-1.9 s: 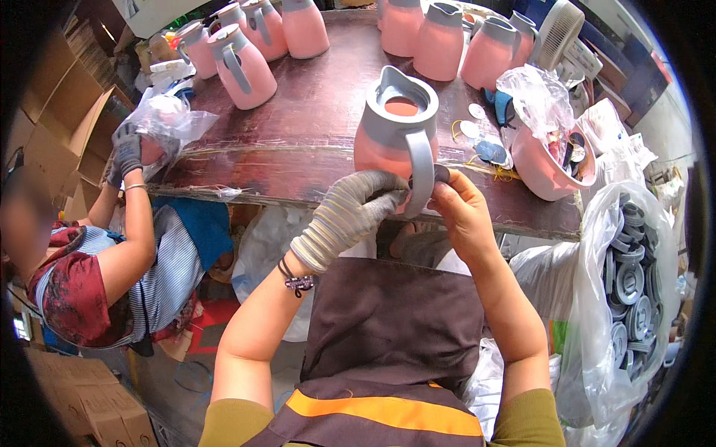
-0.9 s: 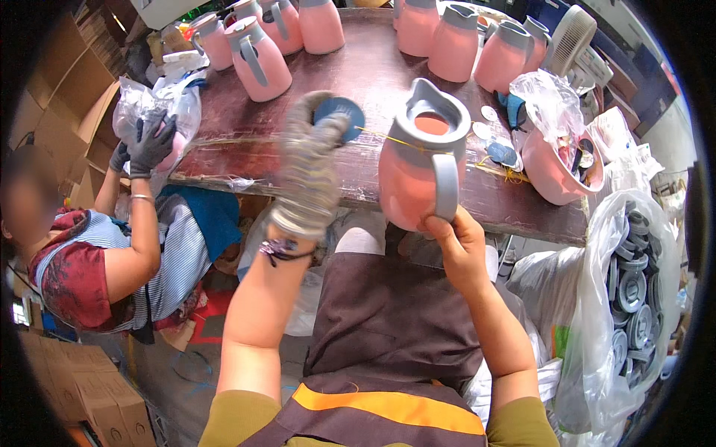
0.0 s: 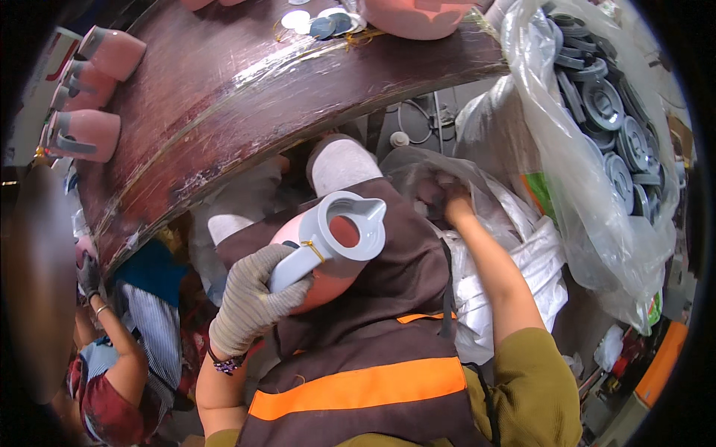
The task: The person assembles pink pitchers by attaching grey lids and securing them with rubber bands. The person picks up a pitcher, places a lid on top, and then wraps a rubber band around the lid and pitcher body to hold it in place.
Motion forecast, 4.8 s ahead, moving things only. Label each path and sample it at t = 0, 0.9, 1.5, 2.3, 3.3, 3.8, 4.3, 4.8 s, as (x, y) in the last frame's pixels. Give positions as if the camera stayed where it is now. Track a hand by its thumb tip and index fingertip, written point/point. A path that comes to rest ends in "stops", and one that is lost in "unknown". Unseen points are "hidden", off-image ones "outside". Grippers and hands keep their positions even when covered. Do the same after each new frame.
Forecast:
pink pitcher with grey handle: (324, 253) (296, 258) (216, 310) (198, 316) (223, 321) (206, 299) (100, 166) (95, 171)
pink lid with grey lever: hidden (356, 213) (246, 316) (283, 288) (296, 291) (181, 283) (49, 155) (52, 170)
left hand: (307, 283)/(304, 264) (329, 280)/(325, 255) (290, 253)/(288, 239) (286, 292)/(289, 275) (301, 265)/(306, 249) (351, 318)/(357, 287) (100, 181)/(95, 167) (92, 181)/(92, 179)
right hand: (440, 201)/(449, 186) (406, 233)/(414, 180) (347, 312)/(317, 267) (405, 280)/(329, 243) (383, 352)/(341, 317) (345, 272)/(317, 189) outside outside

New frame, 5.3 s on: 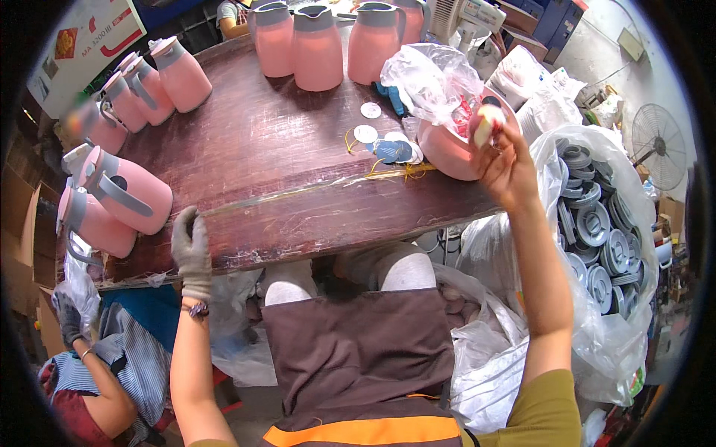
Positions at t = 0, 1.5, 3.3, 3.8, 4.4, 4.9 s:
piece of red apple: (486, 124) (464, 221) hidden hidden hidden hidden
pink pitcher with grey handle: (318, 50) (318, 50) (317, 276) (384, 312) (379, 351) (367, 349)
round grey base cover: hidden hidden hidden (588, 267) (421, 326) (401, 319)
left hand: (196, 221)/(191, 210) (233, 216)/(231, 208) (259, 289)/(265, 290) (327, 337)/(323, 336) (342, 377)/(338, 369) (339, 372)/(336, 365)
right hand: (507, 128)/(489, 122) (491, 244)/(456, 197) (570, 216)/(568, 211) (581, 254)/(588, 250) (440, 290)/(436, 274) (425, 361)/(414, 340)

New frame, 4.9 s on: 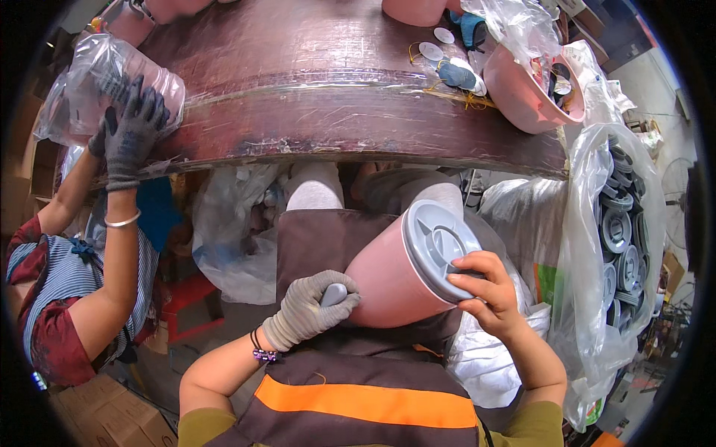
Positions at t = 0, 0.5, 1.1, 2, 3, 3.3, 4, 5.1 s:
pink pitcher with grey handle: (397, 277) (395, 285) (384, 308) (470, 226) (392, 283) (375, 295) (370, 285) (374, 242)
round grey base cover: (442, 250) (445, 250) (436, 312) hidden hidden hidden hidden hidden
pink lid with grey lever: hidden hidden hidden hidden (444, 270) (433, 297) (450, 266) (401, 176)
left hand: (353, 301)/(351, 291) (368, 317)/(365, 305) (322, 322)/(327, 322) (311, 291)/(301, 268) (403, 331)/(395, 301) (370, 319)/(375, 290) (402, 308)/(392, 275) (373, 260)/(378, 252)
right hand: (457, 305)/(452, 278) (444, 296)/(441, 269) (445, 328)/(438, 295) (446, 270)/(456, 267) (424, 301)/(448, 239) (417, 326)/(418, 282) (430, 304)/(453, 230) (449, 122)/(443, 111)

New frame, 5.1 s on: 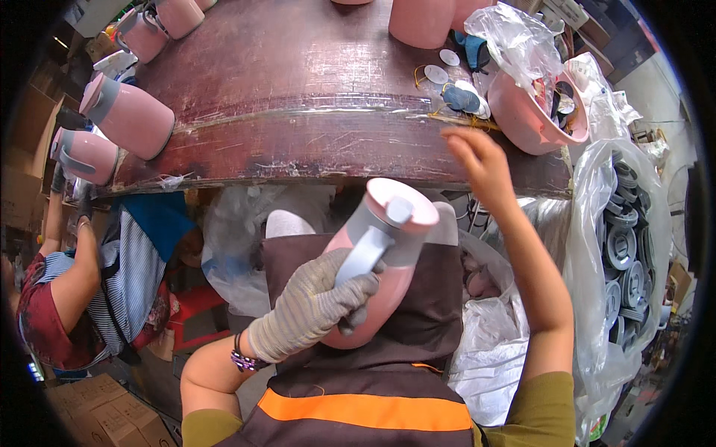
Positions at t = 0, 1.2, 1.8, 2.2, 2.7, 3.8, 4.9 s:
pink pitcher with grey handle: (373, 268) (362, 260) (360, 269) (360, 269) (352, 248) (180, 90) (176, 63)
pink lid with grey lever: (402, 205) (368, 176) (366, 173) (366, 173) (336, 163) (140, 53) hidden
round dark tag with yellow elastic: (459, 98) (410, 227) (393, 228) (371, 216) (280, 139) hidden hidden
pink pitcher with grey handle: (422, 20) (422, 20) (422, 20) (422, 20) (422, 20) (422, 20) (410, 221)
left hand: (373, 284)/(379, 275) (361, 253)/(364, 225) (313, 236)/(336, 205) (367, 240)/(345, 176) (294, 141)/(293, 127) (186, 106)/(189, 97) (288, 219)/(297, 218)
right hand: (453, 148)/(447, 136) (410, 223)/(407, 209) (408, 233)/(408, 211) (389, 228)/(386, 212) (345, 266)/(379, 199) (416, 76)/(419, 52) (613, 219)/(614, 211)

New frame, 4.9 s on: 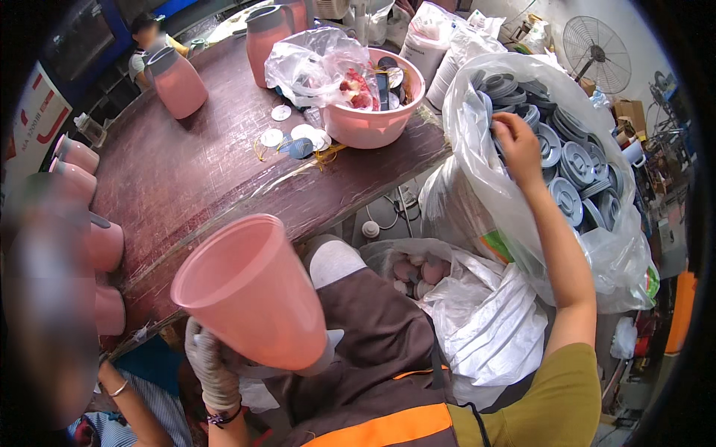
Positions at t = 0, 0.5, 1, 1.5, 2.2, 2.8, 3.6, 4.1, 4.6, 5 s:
pink pitcher with grey handle: (255, 295) (339, 305) (345, 326) (353, 327) (349, 326) (351, 344) (355, 349) (353, 348) (357, 368) (365, 347)
round grey base cover: hidden (497, 122) (334, 308) (335, 304) (326, 303) (349, 326) (362, 339) (370, 334) (365, 375) (387, 326)
left hand: (209, 328)/(217, 323) (300, 346)/(296, 342) (308, 362)/(302, 358) (313, 361)/(307, 357) (343, 376)/(332, 366) (355, 392)/(349, 388) (344, 386)/(333, 386) (325, 375)/(315, 375) (320, 338)/(314, 331) (292, 392)/(284, 379)
right hand: (495, 133)/(492, 126) (519, 132)/(522, 117) (362, 306)/(344, 288) (363, 334)/(347, 318) (357, 326)/(343, 315) (333, 324)/(311, 294) (343, 342)/(320, 308) (381, 352)/(359, 312) (394, 389)/(365, 395) (379, 328)/(376, 307)

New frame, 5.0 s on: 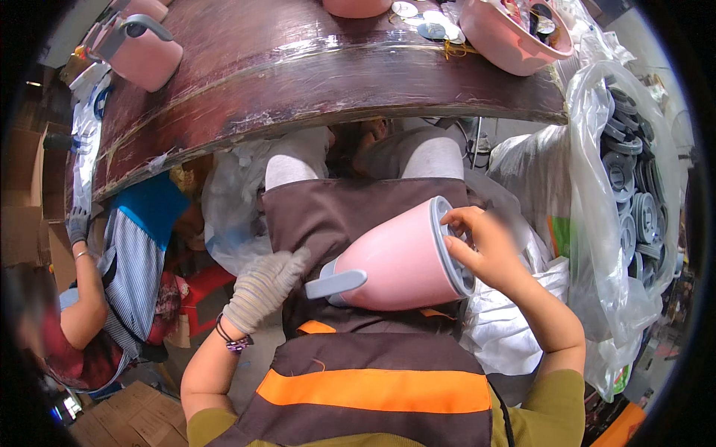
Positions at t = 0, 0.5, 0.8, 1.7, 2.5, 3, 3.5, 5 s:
pink pitcher with grey handle: (392, 263) (303, 173) (324, 189) (370, 221) (336, 273) (350, 251) (336, 265) (338, 194)
pink lid with grey lever: hidden hidden hidden (477, 191) (400, 275) (425, 221) (417, 245) (321, 113)
left hand: (305, 278)/(303, 259) (237, 236)/(234, 188) (262, 245)/(265, 209) (387, 255)/(374, 230) (351, 213)/(350, 198) (344, 281)/(331, 275) (339, 245)/(335, 230) (324, 164)/(351, 167)
right hand: (445, 245)/(448, 221) (478, 187)/(470, 189) (462, 228)/(475, 212) (476, 227)/(509, 136) (401, 290)/(366, 246) (447, 274)/(415, 182) (452, 319)/(431, 244) (423, 33)/(435, 27)

